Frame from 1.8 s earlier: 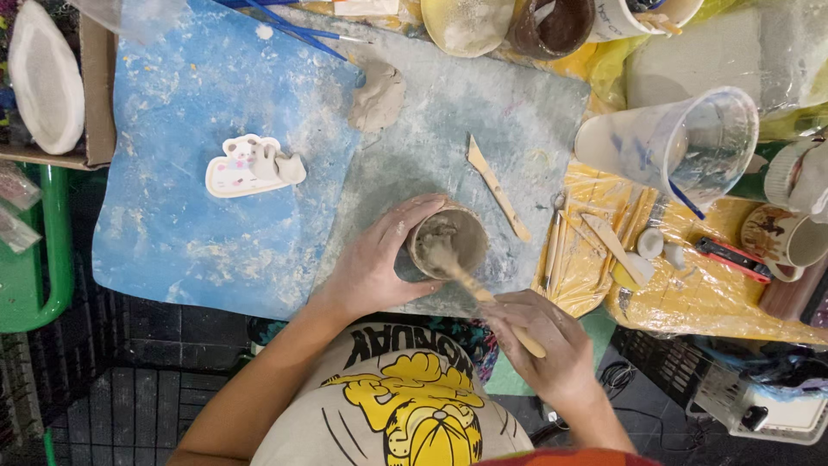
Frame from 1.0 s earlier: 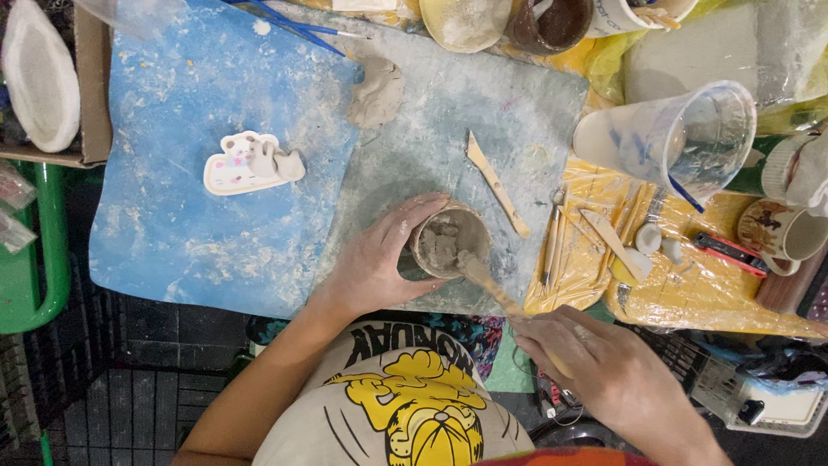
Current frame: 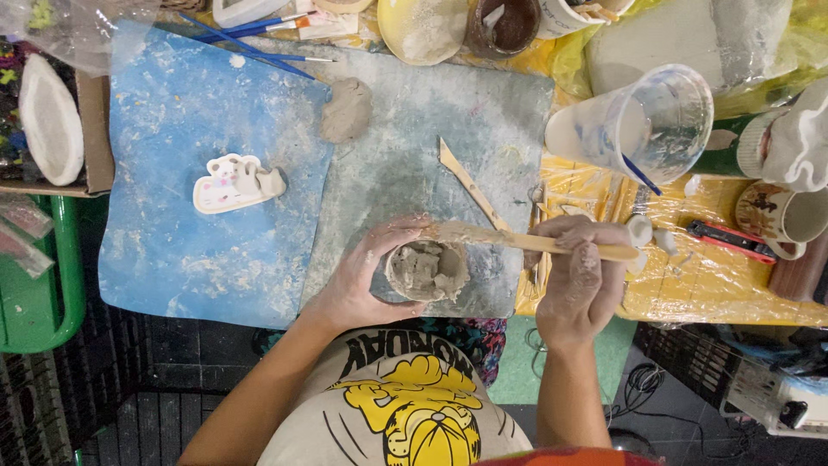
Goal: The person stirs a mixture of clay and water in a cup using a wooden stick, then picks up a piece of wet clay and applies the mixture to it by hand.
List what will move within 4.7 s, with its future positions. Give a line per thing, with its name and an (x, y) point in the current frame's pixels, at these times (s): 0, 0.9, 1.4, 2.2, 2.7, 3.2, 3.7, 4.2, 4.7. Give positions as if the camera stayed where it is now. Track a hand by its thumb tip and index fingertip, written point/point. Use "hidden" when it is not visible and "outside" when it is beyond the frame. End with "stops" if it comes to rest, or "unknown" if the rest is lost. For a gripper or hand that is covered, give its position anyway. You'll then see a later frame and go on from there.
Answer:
small clay-smeared cup: (423, 268) (425, 259) (410, 242) (410, 231) (427, 240) (429, 242) (424, 238) (435, 250) (438, 253)
wooden stirring stick: (533, 242) (526, 259) (529, 281) (531, 281) (482, 280) (479, 269) (489, 256) (450, 293) (452, 289)
lump of wet clay: (423, 268) (425, 260) (410, 246) (409, 235) (433, 249) (438, 247) (423, 249) (431, 248) (435, 249)
left hand: (426, 306)/(415, 233) (427, 299)/(410, 224) (426, 283)/(390, 207) (427, 266)/(386, 201) (429, 279)/(420, 221) (432, 279)/(429, 227) (438, 277)/(415, 216) (434, 292)/(427, 212) (437, 293)/(433, 211)
right hand: (598, 253)/(577, 243) (584, 275)/(567, 259) (575, 301)/(559, 285) (567, 280)/(557, 277) (472, 288)/(487, 276) (471, 273)/(484, 263) (504, 243)/(490, 255) (441, 327)/(450, 301) (443, 326)/(451, 304)

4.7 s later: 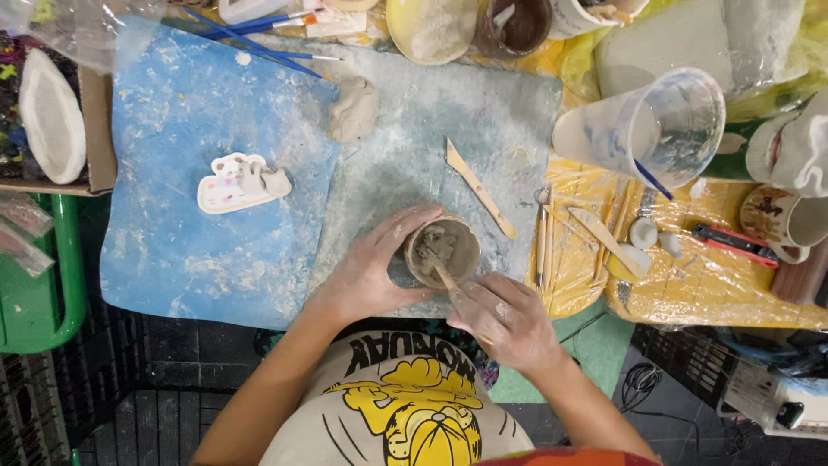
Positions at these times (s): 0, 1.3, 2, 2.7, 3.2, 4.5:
wooden stirring stick: (454, 289) (482, 275) (454, 286) (467, 273) (458, 281) (488, 289)
right hand: (445, 325)/(454, 304) (479, 280)/(485, 273) (442, 305)/(453, 285) (468, 294)/(474, 276) (455, 303)/(466, 283) (480, 302)/(484, 281)

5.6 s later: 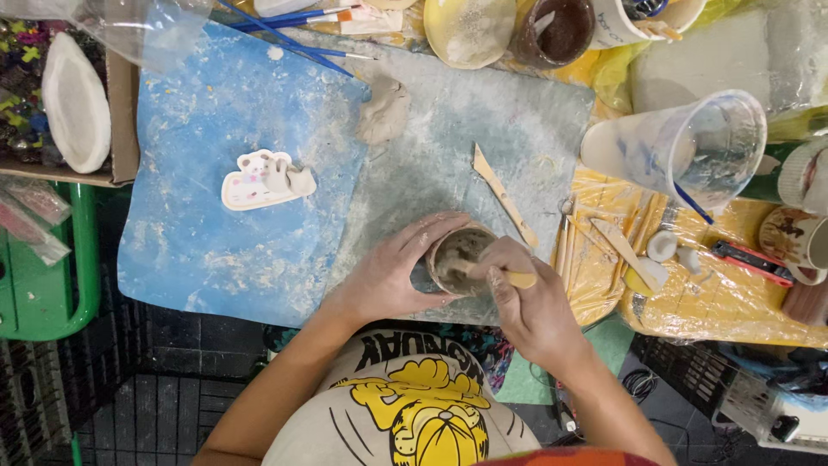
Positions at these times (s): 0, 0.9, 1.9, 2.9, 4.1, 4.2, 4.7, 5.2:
wooden stirring stick: (494, 272) (532, 253) (537, 290) (508, 312) (518, 287) (531, 294) (522, 289) (495, 291)
right hand: (496, 263)/(484, 262) (532, 239)/(522, 249) (548, 275)/(542, 285) (501, 310)/(514, 307) (515, 287)/(513, 285) (529, 288)/(518, 280) (528, 286)/(524, 280) (512, 305)/(510, 288)

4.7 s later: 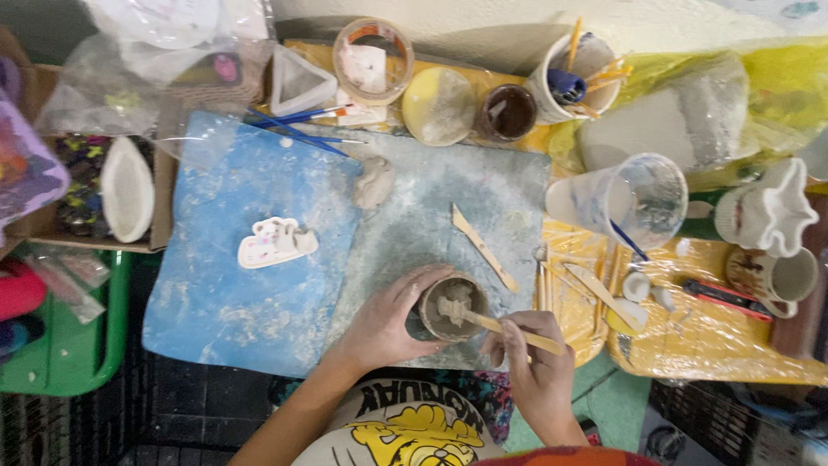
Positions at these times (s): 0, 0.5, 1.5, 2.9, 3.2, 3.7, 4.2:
small clay-smeared cup: (452, 307) (452, 309) (434, 289) (446, 287) (447, 289) (452, 290) (453, 291)
wooden stirring stick: (506, 329) (482, 332) (469, 305) (474, 306) (473, 298) (478, 303) (480, 314)
lump of wet clay: (453, 306) (454, 306) (439, 287) (447, 284) (449, 285) (454, 283) (456, 293)
left hand: (448, 347)/(444, 270) (450, 349)/(445, 268) (447, 327)/(420, 255) (451, 327)/(432, 254) (453, 329)/(431, 256) (456, 327)/(437, 253) (459, 330)/(439, 256)
right hand: (510, 326)/(507, 321) (499, 346)/(495, 329) (466, 323)/(467, 304) (473, 321)/(480, 315) (477, 312)/(487, 311) (476, 316)/(487, 315) (482, 331)/(491, 324)

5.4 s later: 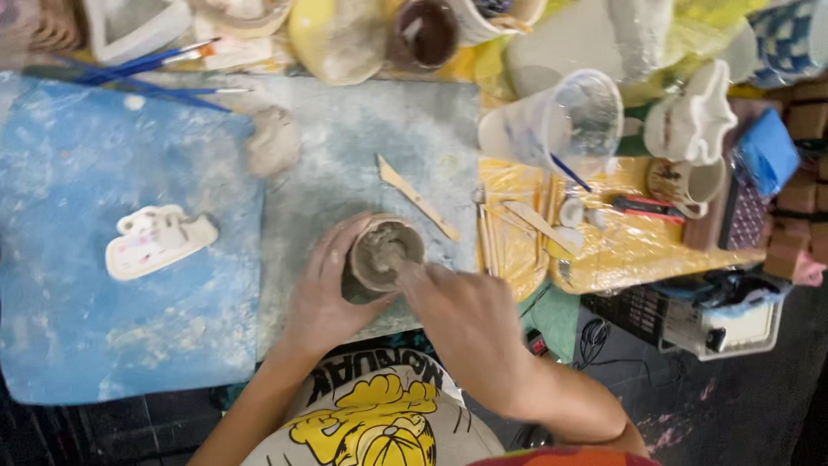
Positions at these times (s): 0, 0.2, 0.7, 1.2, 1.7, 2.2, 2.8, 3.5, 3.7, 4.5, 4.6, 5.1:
small clay-smeared cup: (386, 254) (386, 257) (386, 258) (386, 257) (393, 262) (388, 261) (364, 262) (369, 259) (370, 258) (351, 241) (334, 229) (333, 217)
wooden stirring stick: (410, 272) (416, 274) (414, 276) (422, 245) (430, 275) (465, 285) (461, 285) (456, 292) (435, 303) (441, 304) (441, 305) (435, 286)
lump of wet clay: (386, 250) (386, 248) (395, 254) (387, 257) (392, 275) (413, 268) (414, 269) (418, 271) (394, 286) (414, 286) (415, 286) (411, 262)
left hand: (399, 295)/(363, 224) (399, 294)/(367, 223) (399, 297)/(369, 223) (392, 296)/(363, 226) (396, 300)/(380, 240) (393, 296)/(369, 234) (376, 295)/(348, 270) (372, 291)/(365, 268) (370, 288)/(369, 270) (374, 273)/(324, 224) (369, 264)/(302, 214) (377, 283)/(315, 238)
right hand: (421, 297)/(422, 286) (433, 304)/(416, 262) (440, 301)/(424, 267) (449, 258)/(425, 233) (440, 275)/(441, 268) (475, 290)/(470, 278) (466, 292)/(466, 278) (464, 306)/(474, 294) (446, 316)/(450, 307) (456, 298)/(447, 300) (457, 299)/(445, 300) (448, 301)/(439, 288)

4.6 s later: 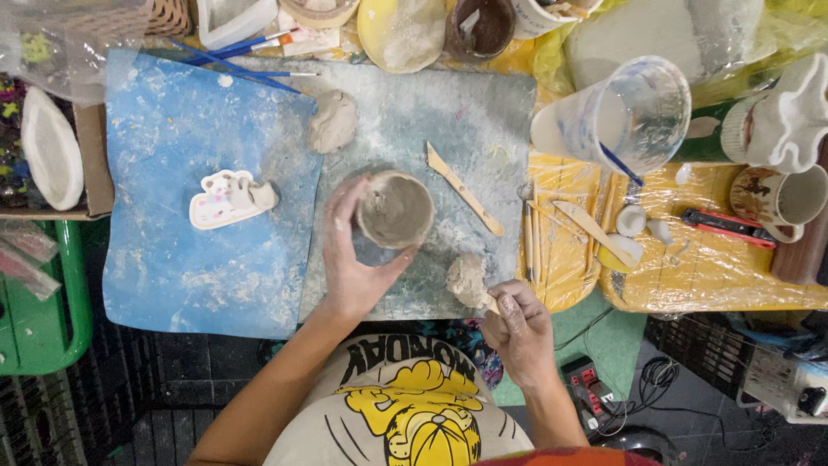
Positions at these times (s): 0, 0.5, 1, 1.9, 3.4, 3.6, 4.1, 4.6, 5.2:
wooden stirring stick: (490, 302) (486, 280) (506, 321) (513, 318) (534, 306) (513, 309) (532, 304) (512, 311) (526, 310)
lump of wet clay: (466, 278) (464, 253) (488, 292) (479, 280) (462, 270) (475, 265) (493, 277) (472, 272) (481, 275)
left hand: (422, 247)/(365, 189) (428, 264)/(374, 209) (455, 214)/(523, 196) (454, 200)/(494, 185) (457, 187)/(445, 247) (456, 189)/(478, 213) (490, 218)/(530, 225) (464, 224)/(484, 229) (486, 237)/(486, 274)
right hand: (508, 298)/(495, 297) (498, 297)/(490, 283) (504, 321)/(515, 321) (515, 326)/(531, 327) (547, 320)/(536, 321) (525, 326)/(535, 321) (537, 331)/(549, 319) (516, 335)/(527, 328) (545, 321)/(545, 311)

